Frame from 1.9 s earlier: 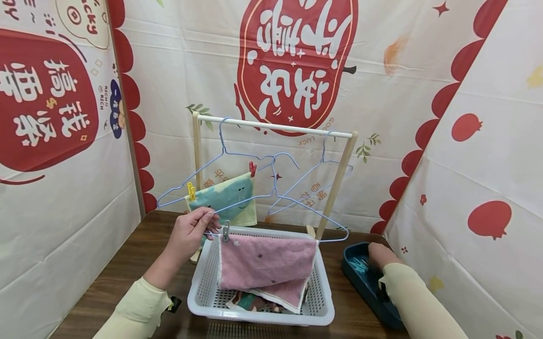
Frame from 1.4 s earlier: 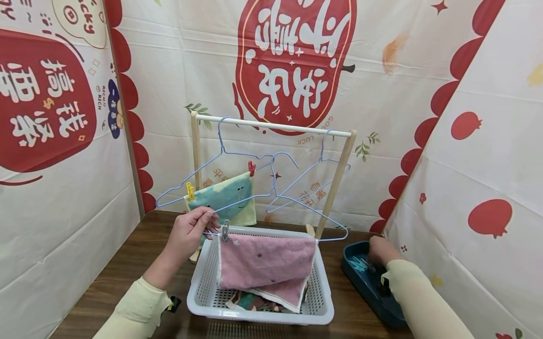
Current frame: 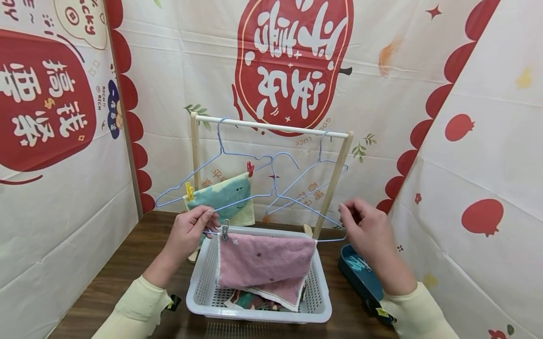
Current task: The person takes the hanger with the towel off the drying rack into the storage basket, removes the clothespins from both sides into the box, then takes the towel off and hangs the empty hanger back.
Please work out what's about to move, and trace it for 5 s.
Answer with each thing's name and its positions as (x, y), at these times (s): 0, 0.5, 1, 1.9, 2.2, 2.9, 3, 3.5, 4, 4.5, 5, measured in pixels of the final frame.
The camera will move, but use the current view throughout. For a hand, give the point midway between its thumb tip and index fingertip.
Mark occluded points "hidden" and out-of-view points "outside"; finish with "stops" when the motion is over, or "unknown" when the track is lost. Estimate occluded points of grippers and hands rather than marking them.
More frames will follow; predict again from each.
pink towel: (265, 266) (263, 265) (256, 267) (253, 267) stops
gray clothespin: (225, 231) (224, 231) (225, 230) (226, 233) (226, 233) (227, 233) (227, 233) (227, 233) (228, 230) (231, 227) (240, 223)
right hand: (347, 210) (289, 229) (250, 228) (234, 226) (233, 226) (235, 227) (235, 226) (235, 225) (236, 224) (240, 222) (246, 226)

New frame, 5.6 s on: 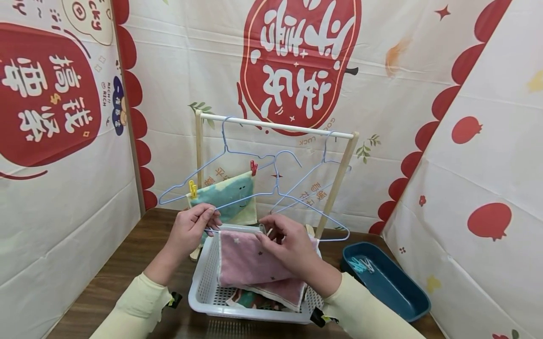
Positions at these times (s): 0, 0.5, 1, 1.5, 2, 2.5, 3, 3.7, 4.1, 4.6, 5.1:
gray clothespin: (263, 230) (284, 246) (307, 257) (329, 256) (346, 253) (358, 258) (364, 263) hidden hidden hidden hidden
right hand: (267, 230) (291, 247) (312, 259) (334, 257) (353, 253) (367, 261) (375, 266) (369, 272) (368, 270) (370, 267) (362, 253)

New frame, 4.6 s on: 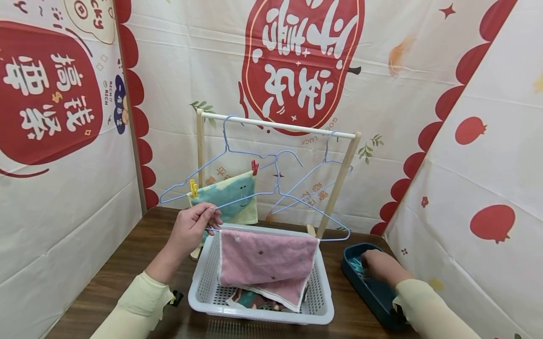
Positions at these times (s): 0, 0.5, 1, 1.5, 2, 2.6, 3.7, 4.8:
blue wire hanger: (279, 197) (279, 196) (270, 189) (275, 193) (279, 196) stops
pink towel: (267, 264) (267, 263) (263, 260) (263, 261) (263, 263) (262, 265) (262, 262) (270, 252)
right hand: (371, 268) (363, 254) (344, 246) (311, 243) (279, 238) (274, 239) (275, 230) (279, 221)

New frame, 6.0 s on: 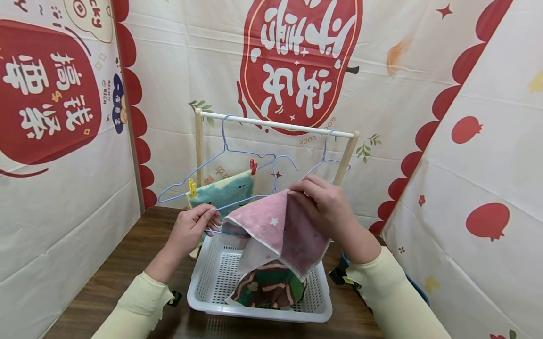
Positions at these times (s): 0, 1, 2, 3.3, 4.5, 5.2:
pink towel: (280, 232) (287, 227) (260, 260) (232, 279) (242, 278) (242, 278)
right hand: (298, 194) (313, 178) (261, 223) (255, 282) (316, 254) (319, 255)

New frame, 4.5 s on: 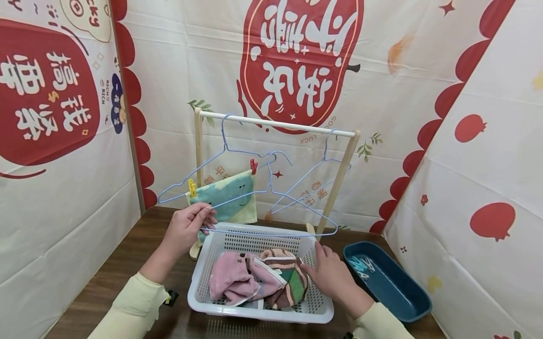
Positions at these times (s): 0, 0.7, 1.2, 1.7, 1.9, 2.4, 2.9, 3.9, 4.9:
blue wire hanger: (271, 196) (269, 195) (239, 168) (226, 140) (246, 139) (272, 149) (279, 162) stops
left hand: (221, 214) (218, 212) (182, 193) (181, 174) (198, 169) (232, 174) (240, 186) (237, 186) (192, 182)

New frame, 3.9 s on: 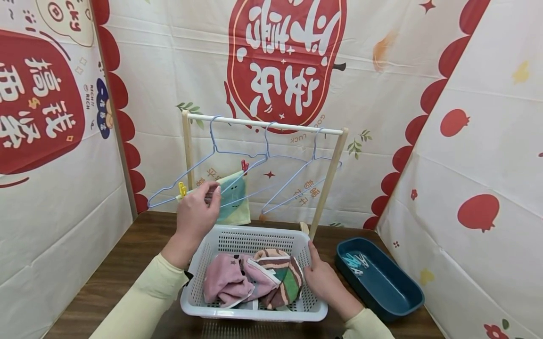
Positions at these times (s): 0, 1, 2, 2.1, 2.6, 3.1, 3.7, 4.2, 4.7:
blue wire hanger: (215, 156) (215, 157) (216, 157) (216, 157) (215, 152) (209, 147) (192, 141) (175, 136) (186, 147)
teal and yellow towel: (229, 202) (229, 202) (222, 205) (223, 204) (222, 205) (218, 205) (210, 206) (207, 209) (211, 224)
yellow clothespin: (182, 190) (182, 190) (186, 192) (186, 192) (182, 188) (174, 184) (154, 184) (139, 184) (141, 193)
red clothespin: (244, 167) (244, 167) (246, 167) (246, 167) (246, 165) (244, 163) (235, 157) (232, 154) (243, 172)
left hand: (227, 187) (182, 185) (184, 187) (184, 187) (180, 183) (170, 179) (146, 176) (128, 176) (129, 182)

